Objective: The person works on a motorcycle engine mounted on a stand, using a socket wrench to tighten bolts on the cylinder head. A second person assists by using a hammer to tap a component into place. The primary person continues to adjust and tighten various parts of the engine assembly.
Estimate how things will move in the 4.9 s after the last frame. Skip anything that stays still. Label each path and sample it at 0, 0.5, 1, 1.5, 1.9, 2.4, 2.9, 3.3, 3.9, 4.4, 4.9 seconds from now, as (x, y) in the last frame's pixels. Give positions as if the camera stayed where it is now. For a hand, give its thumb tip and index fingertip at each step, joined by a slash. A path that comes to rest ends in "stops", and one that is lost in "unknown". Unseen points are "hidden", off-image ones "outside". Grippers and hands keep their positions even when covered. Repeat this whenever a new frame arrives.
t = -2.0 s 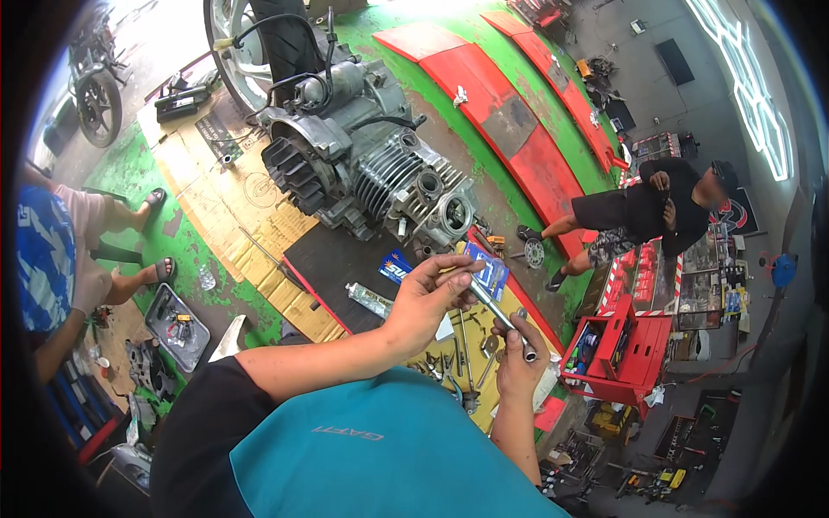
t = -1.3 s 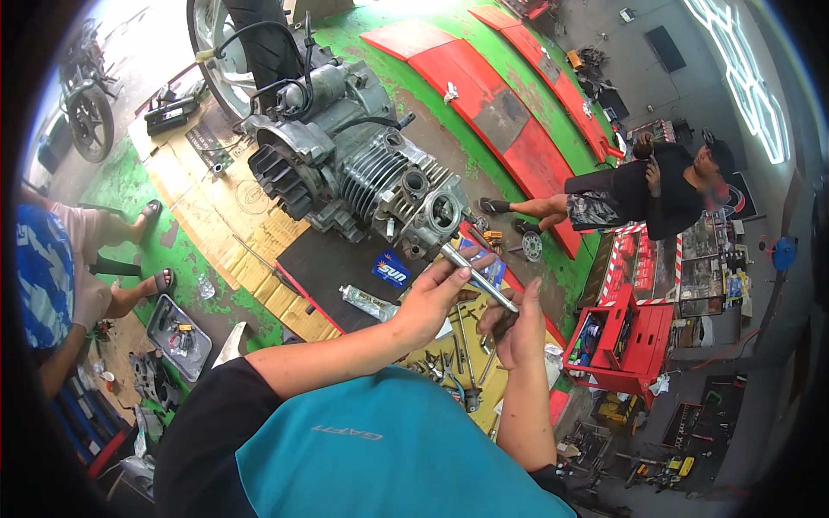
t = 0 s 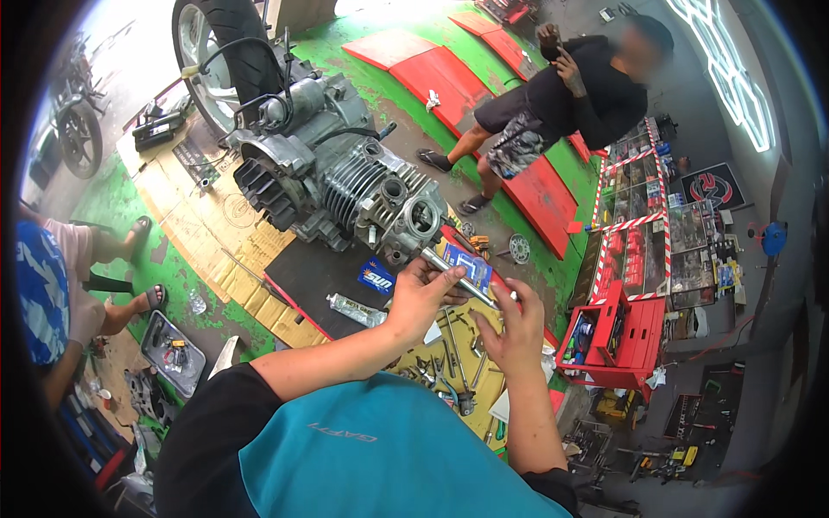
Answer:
L-shaped chrome socket wrench: (469, 285) (466, 282) (465, 285) (467, 285) (462, 280) (464, 282) (462, 282) (459, 276) (456, 278) (469, 300) (451, 230)
left hand: (457, 267)/(453, 265) (456, 273)/(453, 266) (454, 273)/(454, 265) (446, 267)/(448, 259) (445, 262)/(446, 257) (449, 264)/(443, 260) (447, 267)/(447, 267) (438, 263)/(447, 262) (434, 256)/(439, 257) (454, 277)/(460, 290) (438, 239)/(457, 213)
right hand: (483, 312)/(502, 286) (476, 322)/(506, 285) (498, 308)/(495, 286) (508, 296)/(476, 301) (483, 298)/(494, 279) (482, 311)/(493, 293) (477, 323)/(495, 296) (500, 290)/(482, 298) (496, 290)/(477, 328) (480, 302)/(480, 288) (446, 247)/(452, 234)

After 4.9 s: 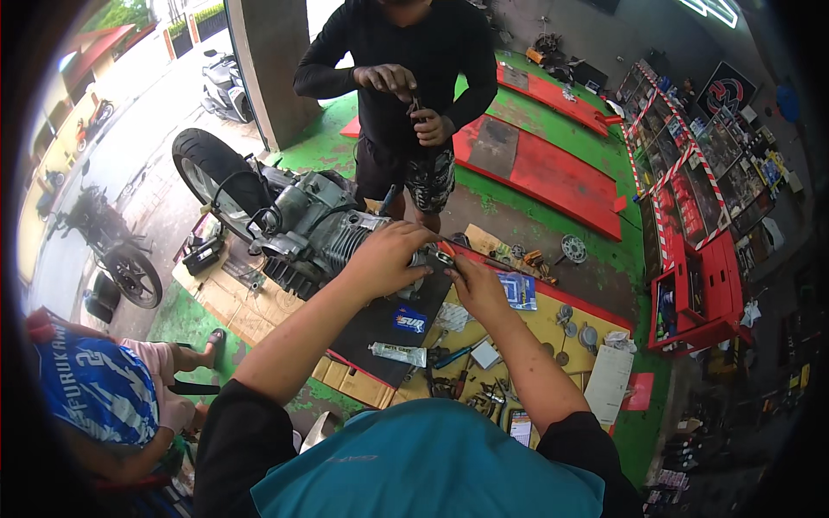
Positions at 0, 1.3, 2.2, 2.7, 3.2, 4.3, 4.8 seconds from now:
L-shaped chrome socket wrench: (443, 258) (456, 239) (439, 254) (451, 270) (454, 225) (455, 261) (435, 290)
right hand: (450, 274)/(453, 261) (456, 226)/(458, 208) (430, 260)/(434, 241) (458, 266)/(446, 285) (457, 232)/(451, 201) (464, 264)/(461, 240) (423, 314)/(415, 326)

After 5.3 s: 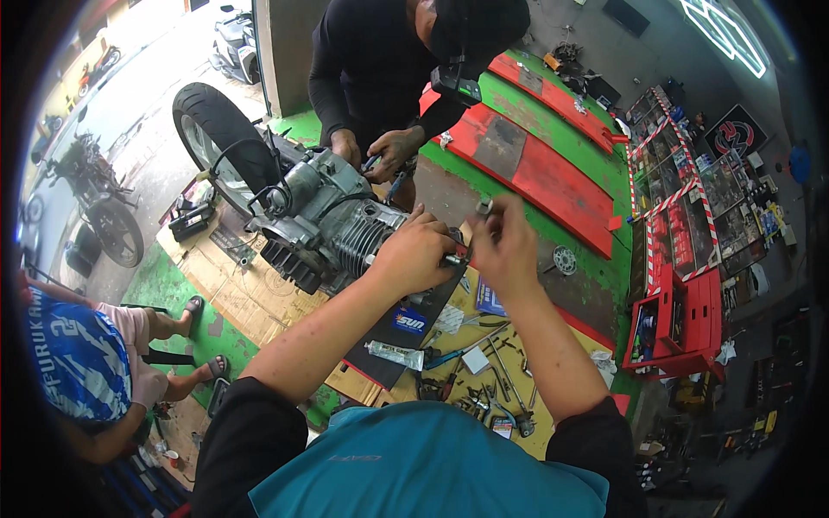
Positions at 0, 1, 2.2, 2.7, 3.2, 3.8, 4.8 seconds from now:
L-shaped chrome socket wrench: (474, 237) (449, 294) (449, 302) (475, 230) (452, 290) (471, 229) (439, 275)
right hand: (471, 217)/(482, 205) (461, 274)/(463, 261) (425, 339)/(423, 342) (482, 199)/(495, 216) (444, 312)/(430, 320) (478, 200)/(487, 212) (441, 285)/(454, 285)

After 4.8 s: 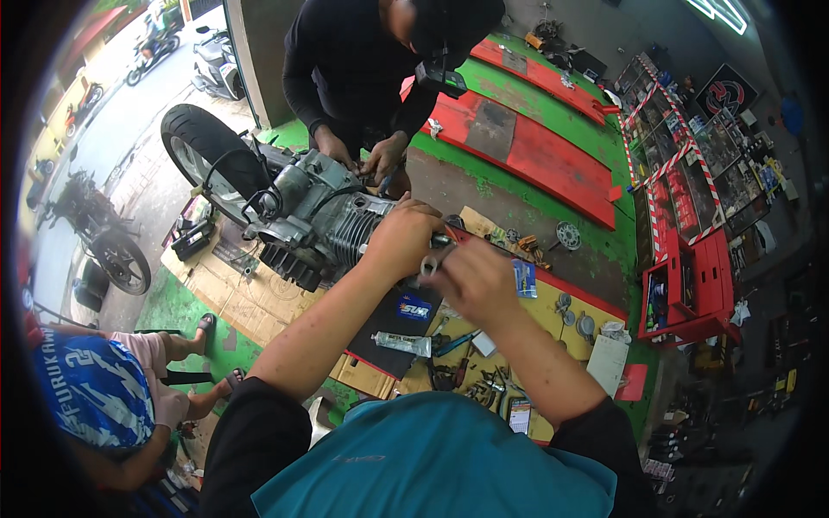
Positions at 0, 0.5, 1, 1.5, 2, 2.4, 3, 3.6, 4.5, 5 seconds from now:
L-shaped chrome socket wrench: (434, 258) (455, 243) (441, 277) (441, 275) (436, 258) (455, 280) (454, 283) (447, 281) (459, 237) (463, 273)
left hand: (437, 250)/(441, 232) (439, 252)/(442, 233) (440, 250)/(444, 232) (441, 249)/(442, 234) (437, 248)/(444, 231) (443, 260)/(451, 237) (435, 246)/(446, 229) (438, 242)/(447, 224) (438, 233)/(445, 218) (436, 229)/(446, 213)
right hand: (434, 266)/(448, 265) (471, 221)/(457, 236) (419, 328)/(418, 322) (467, 260)/(462, 266) (448, 247)/(431, 265) (455, 277)/(441, 290) (460, 289)/(448, 296) (451, 283)/(447, 277) (457, 229)/(460, 215) (463, 276)/(455, 292)

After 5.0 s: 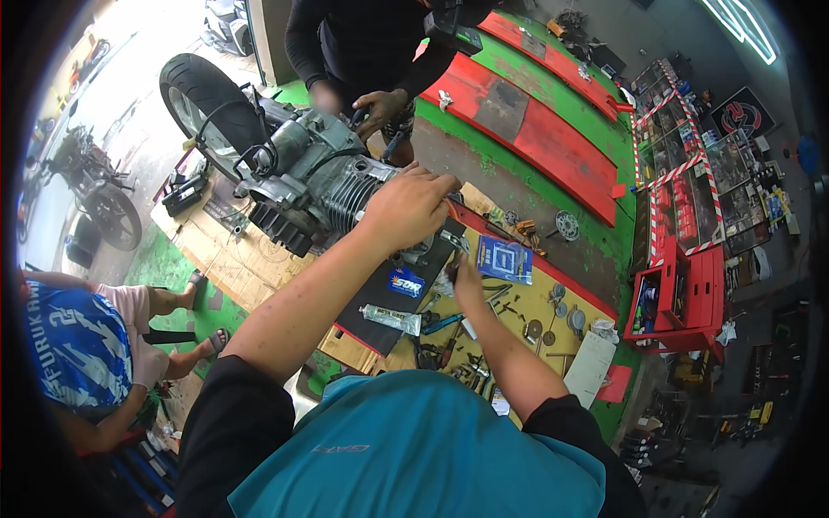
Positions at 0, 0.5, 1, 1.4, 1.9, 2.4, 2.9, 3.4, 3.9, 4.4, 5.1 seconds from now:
L-shaped chrome socket wrench: (460, 251) (458, 228) (463, 237) (443, 276) (480, 208) (446, 275) (479, 206) (449, 270) (472, 209) (445, 267) (462, 216)
left hand: (439, 203)/(451, 186) (438, 195)/(447, 177) (435, 193)/(447, 173) (441, 192)/(447, 170) stops
right hand: (459, 254)/(450, 269) (441, 227)/(457, 257) (475, 213)/(464, 223) (420, 315)/(418, 310) (488, 170)/(488, 182) (421, 311)/(422, 318) (492, 169)/(490, 182) (440, 295)/(427, 306) (477, 179)/(479, 198) (449, 273)/(435, 287) (481, 178)/(475, 190)

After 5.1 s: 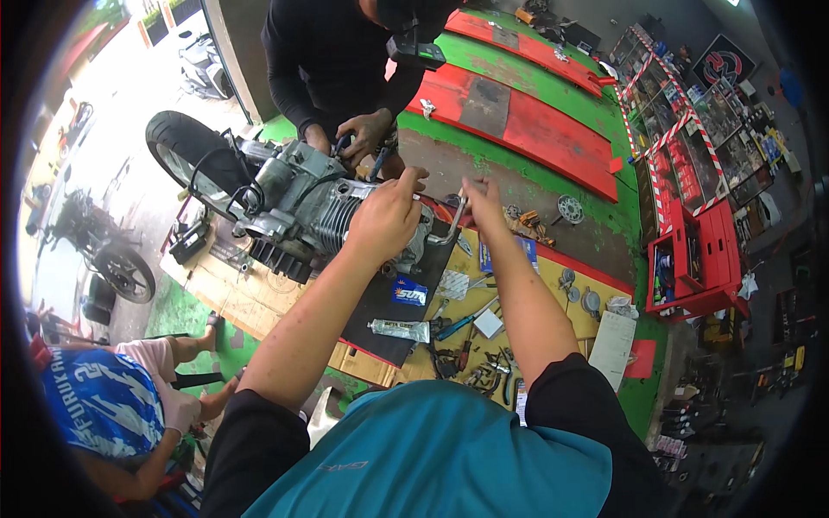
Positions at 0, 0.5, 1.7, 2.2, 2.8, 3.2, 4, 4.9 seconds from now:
L-shaped chrome socket wrench: (456, 219) (433, 280) (439, 259) (458, 243) (431, 266) (451, 213) (446, 226) (428, 246)
left hand: (418, 199)/(422, 176) (417, 199)/(424, 174) (419, 203)/(422, 180) (421, 202)/(423, 179) (416, 198)/(423, 175) (415, 201)/(422, 177) (405, 199)/(420, 173) (402, 195)/(417, 169)
right hand: (468, 179)/(465, 191) (411, 324)/(413, 323) (422, 283)/(434, 286) (462, 234)/(456, 236) (417, 295)/(432, 298) (444, 165)/(448, 189) (444, 227)/(452, 204) (429, 250)/(440, 250)

